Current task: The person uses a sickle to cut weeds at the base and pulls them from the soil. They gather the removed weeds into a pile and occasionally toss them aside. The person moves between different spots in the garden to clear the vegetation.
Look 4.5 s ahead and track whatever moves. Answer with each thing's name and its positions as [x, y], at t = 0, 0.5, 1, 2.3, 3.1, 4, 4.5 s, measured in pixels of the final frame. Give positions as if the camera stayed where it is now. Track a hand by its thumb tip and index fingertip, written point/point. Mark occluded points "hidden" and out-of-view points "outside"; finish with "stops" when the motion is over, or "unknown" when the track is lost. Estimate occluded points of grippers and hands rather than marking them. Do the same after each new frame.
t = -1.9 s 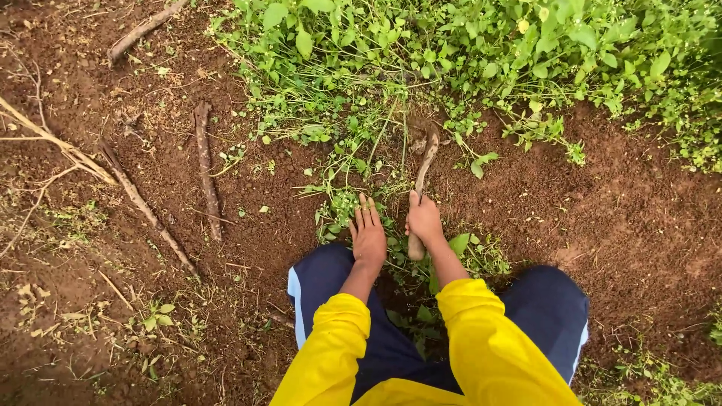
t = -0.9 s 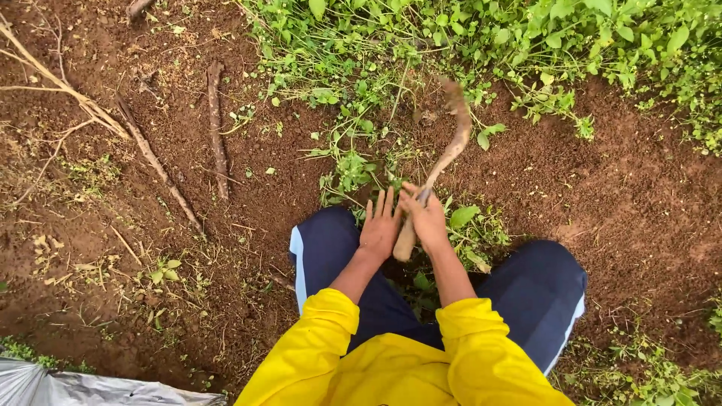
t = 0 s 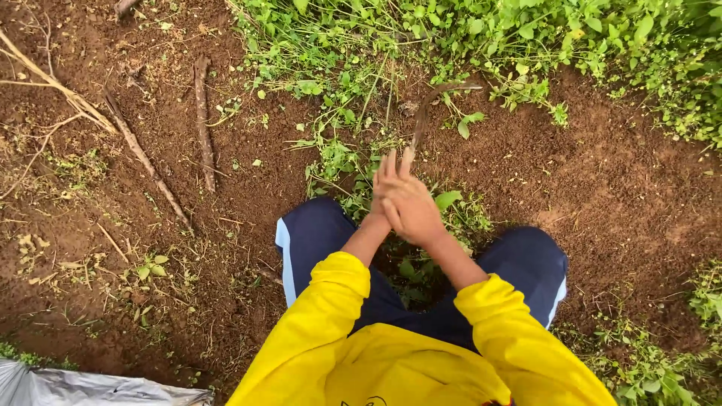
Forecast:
left hand: [421, 182]/[414, 150] [460, 218]/[466, 184] [378, 179]/[417, 169] [416, 203]/[423, 161] [391, 231]/[413, 208] [398, 239]/[419, 220] [413, 250]/[431, 238]
right hand: [374, 210]/[370, 203] [454, 183]/[446, 167] [477, 198]/[441, 176] [349, 277]/[342, 240] [415, 221]/[415, 209] [403, 255]/[399, 243] [403, 245]/[405, 247]

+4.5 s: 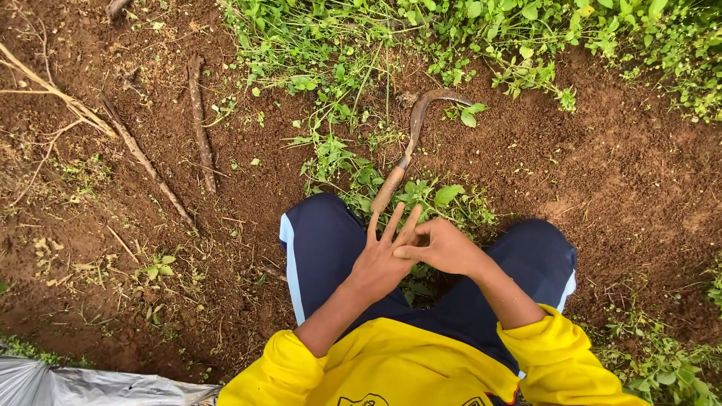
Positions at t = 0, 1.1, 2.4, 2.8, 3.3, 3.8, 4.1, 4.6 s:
sickle with wooden handle: [412, 144] [417, 141] [394, 123] [392, 141] [361, 198] [391, 201] [431, 180] [410, 186]
left hand: [410, 249]/[428, 237] [295, 307]/[290, 282] [331, 241]/[317, 217] [312, 255]/[305, 219] [310, 231]/[337, 204] [297, 239]/[317, 217] [317, 261]/[306, 237] [330, 199]/[337, 212]
right hand: [398, 246]/[400, 247] [395, 182]/[407, 182] [389, 144]/[387, 158] [384, 165]/[386, 176] [380, 247]/[373, 245] [385, 248]/[381, 244] [422, 201]/[418, 209] [400, 210]/[397, 219]

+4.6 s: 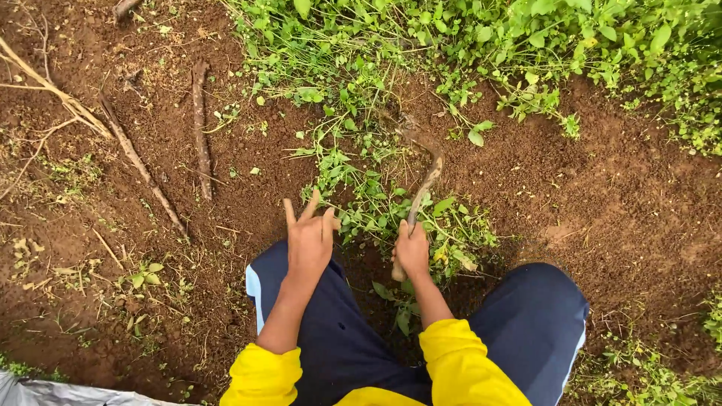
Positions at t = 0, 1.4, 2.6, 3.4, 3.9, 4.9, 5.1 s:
sickle with wooden handle: [416, 203] [379, 224] [374, 208] [381, 148] [385, 197] [402, 151] [394, 161]
left hand: [334, 213]/[340, 226] [371, 146]/[371, 148] [316, 132]/[320, 132] [327, 133]/[336, 132] [327, 135]/[337, 135] [336, 139]/[345, 139] [335, 138]/[346, 139]
right hand: [402, 227]/[399, 236] [368, 242]/[367, 248] [363, 233]/[366, 238] [367, 169]/[375, 176] [370, 220]/[379, 222] [387, 171]/[392, 177] [381, 180]/[386, 185]

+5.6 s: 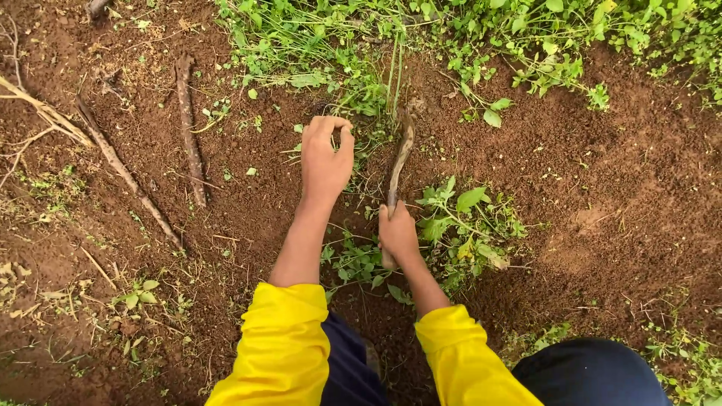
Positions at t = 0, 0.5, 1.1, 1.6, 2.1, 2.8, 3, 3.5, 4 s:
sickle with wooden handle: [394, 184] [407, 175] [349, 227] [380, 210] [420, 181] [418, 225] [443, 203] [436, 258] [411, 305]
pile of cut leafy weeds: [467, 226] [467, 226] [467, 226] [467, 226] [467, 226] [467, 226] [467, 226] [467, 226] [381, 255]
left hand: [344, 129]/[353, 128] [341, 131]/[349, 132] [328, 127]/[339, 126] [291, 119]/[316, 121] [266, 129]/[309, 129] [278, 130]/[320, 130] [281, 130]/[324, 132] [298, 131]/[339, 135] [370, 135]/[391, 139]
right hand: [381, 208]/[385, 212] [393, 190]/[393, 200] [351, 260]/[365, 251] [367, 239]/[368, 249] [400, 200]/[400, 209] [394, 248]/[393, 256] [420, 221]/[414, 230] [408, 274]/[402, 288] [402, 322]/[403, 326]

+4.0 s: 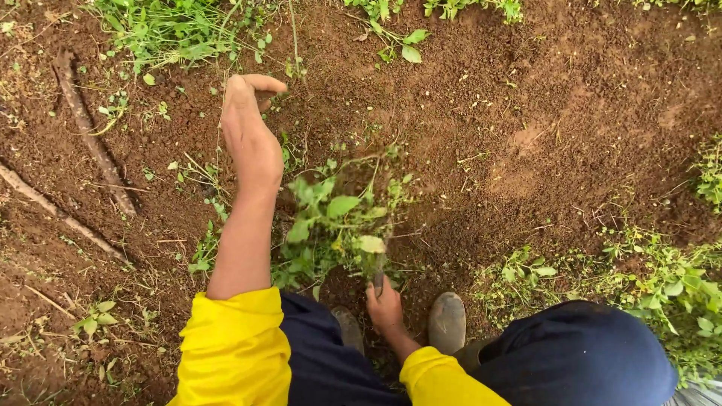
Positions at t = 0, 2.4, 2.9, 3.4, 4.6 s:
pile of cut leafy weeds: [336, 223] [281, 259] stops

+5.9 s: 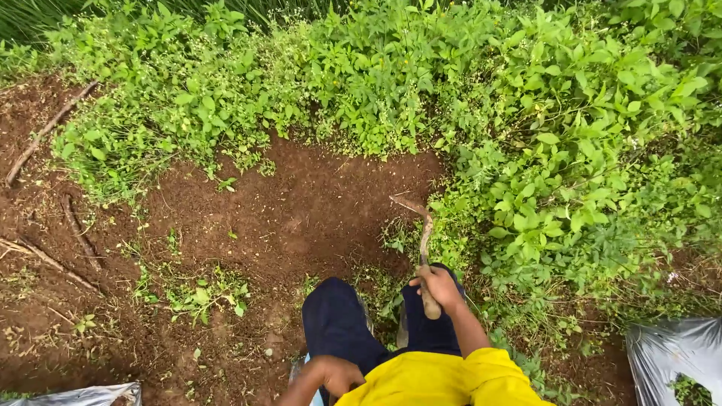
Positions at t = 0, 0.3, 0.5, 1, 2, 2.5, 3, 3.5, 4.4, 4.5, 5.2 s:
sickle with wooden handle: [424, 248] [407, 228] [404, 218] [403, 198] [389, 181] [385, 189] [382, 186] [383, 183] [403, 192] [409, 192] [396, 181]
handful of thin-stemmed weeds: hidden hidden [365, 149] [365, 149] [358, 138] [350, 155] [351, 152] [346, 157] [350, 149] stops
left hand: [348, 399]/[357, 398] [360, 368]/[368, 373] [366, 271]/[371, 264] [378, 190]/[379, 184] [367, 165]/[369, 156] [364, 168]/[364, 166] [363, 169]/[362, 166] [362, 173]/[363, 172] [378, 155]/[391, 144] [378, 153]/[389, 142] [379, 160]/[378, 159]
right hand: [419, 266]/[412, 273] [401, 246]/[399, 256] [398, 232]/[397, 239] [395, 210]/[394, 214] [383, 195]/[382, 202] [379, 199]/[378, 205] [378, 196]/[380, 203] [379, 194]/[379, 201] [396, 200]/[396, 205] [399, 201]/[402, 206] [390, 191]/[389, 197]

